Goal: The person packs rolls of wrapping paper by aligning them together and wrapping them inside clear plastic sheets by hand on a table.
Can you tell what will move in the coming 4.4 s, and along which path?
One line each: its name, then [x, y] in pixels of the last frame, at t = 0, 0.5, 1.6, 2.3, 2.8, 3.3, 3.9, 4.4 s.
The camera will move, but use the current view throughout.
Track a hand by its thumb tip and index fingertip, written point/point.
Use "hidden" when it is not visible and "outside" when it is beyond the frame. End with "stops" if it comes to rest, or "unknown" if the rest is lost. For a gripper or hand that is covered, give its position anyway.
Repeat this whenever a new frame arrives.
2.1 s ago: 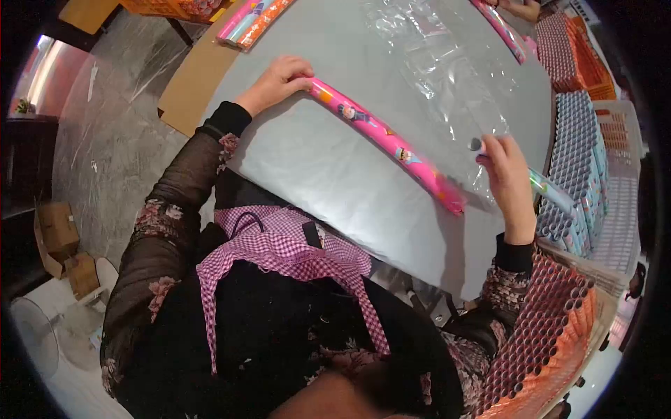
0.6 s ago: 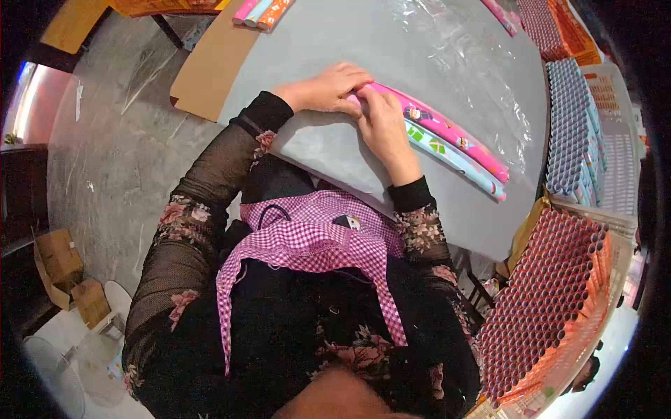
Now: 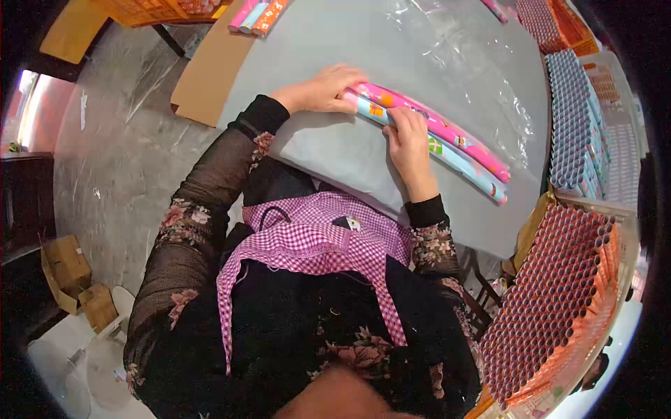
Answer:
pink wrapping paper roll: [436, 123] [439, 126] [436, 129] [432, 128] [419, 114] [396, 99] [386, 95] [379, 92]
light blue wrapping paper roll: [432, 145] [433, 143] [430, 142] [429, 141] [412, 124] [391, 115] [383, 110] [378, 107]
left hand: [351, 109]/[365, 79] [355, 107]/[366, 84] [356, 107]/[367, 86] [357, 108]/[365, 85] [355, 108]/[363, 82] [353, 105]/[361, 81] [365, 113]/[360, 101] [356, 109]/[359, 85]
right hand: [389, 129]/[392, 111] [383, 123]/[384, 105] [382, 125]/[393, 92] [383, 123]/[392, 93] [390, 110]/[390, 77] outside outside outside

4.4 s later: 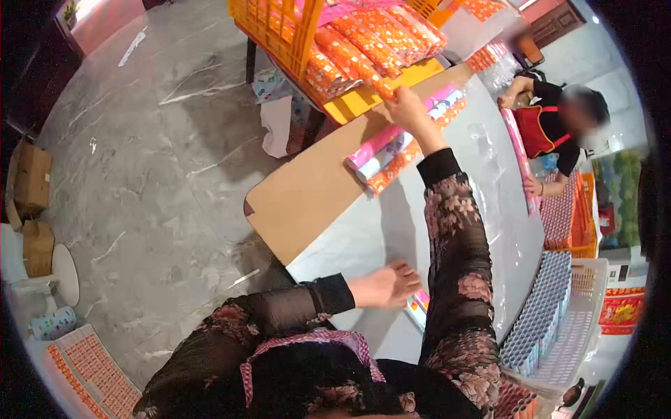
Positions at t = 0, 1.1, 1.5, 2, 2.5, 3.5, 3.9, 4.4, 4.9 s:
pink wrapping paper roll: [427, 302] [446, 329] [446, 328] [446, 330] [446, 329] [448, 335] stops
light blue wrapping paper roll: [419, 313] [436, 338] [435, 336] [436, 336] [433, 328] [439, 341] stops
orange wrapping paper roll: [351, 58] [412, 337] [408, 334] [420, 335] [422, 334] [430, 348] stops
left hand: [403, 305]/[415, 287] [405, 298]/[421, 284] [409, 295]/[420, 278] [387, 316]/[421, 281] [385, 310]/[421, 283] [390, 313]/[423, 290] [393, 314]/[421, 294] [392, 315]/[420, 291] [398, 315]/[422, 288]
right hand: [387, 101]/[395, 94] [429, 409]/[438, 399] [429, 396]/[437, 386] [442, 372]/[450, 364] [444, 370]/[452, 365] [430, 359]/[460, 349] [400, 328]/[438, 297] [405, 331]/[438, 309] [405, 329]/[438, 309]

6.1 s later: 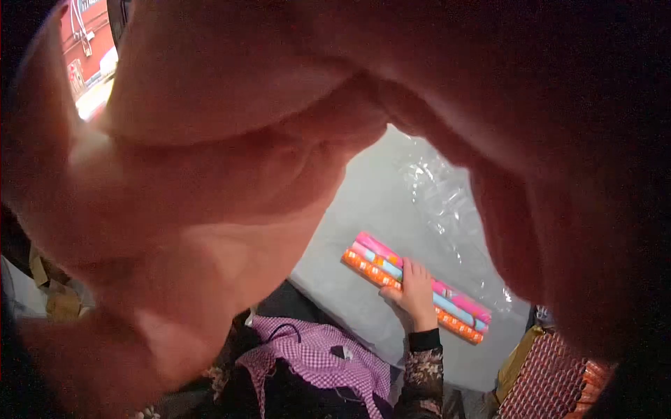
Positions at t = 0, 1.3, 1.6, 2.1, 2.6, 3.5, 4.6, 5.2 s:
plastic-wrapped pack of three rolls: [343, 144] [343, 144] [343, 144] [343, 144] [343, 144] [343, 144] [396, 132] [350, 152]

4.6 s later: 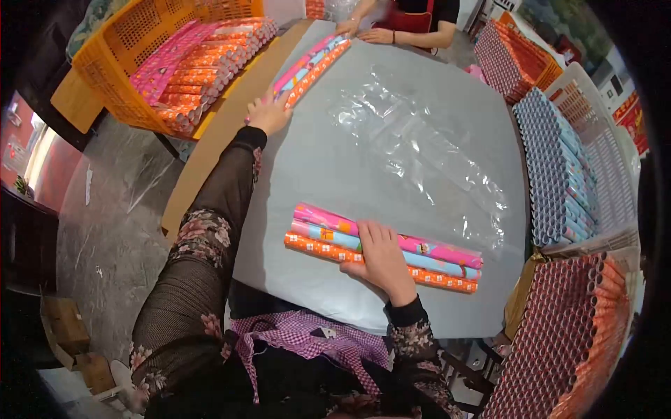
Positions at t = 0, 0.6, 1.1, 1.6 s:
plastic-wrapped pack of three rolls: [307, 71] [245, 124] [235, 129] [230, 126]
left hand: [288, 112]/[286, 91] [236, 180]/[231, 153] stops

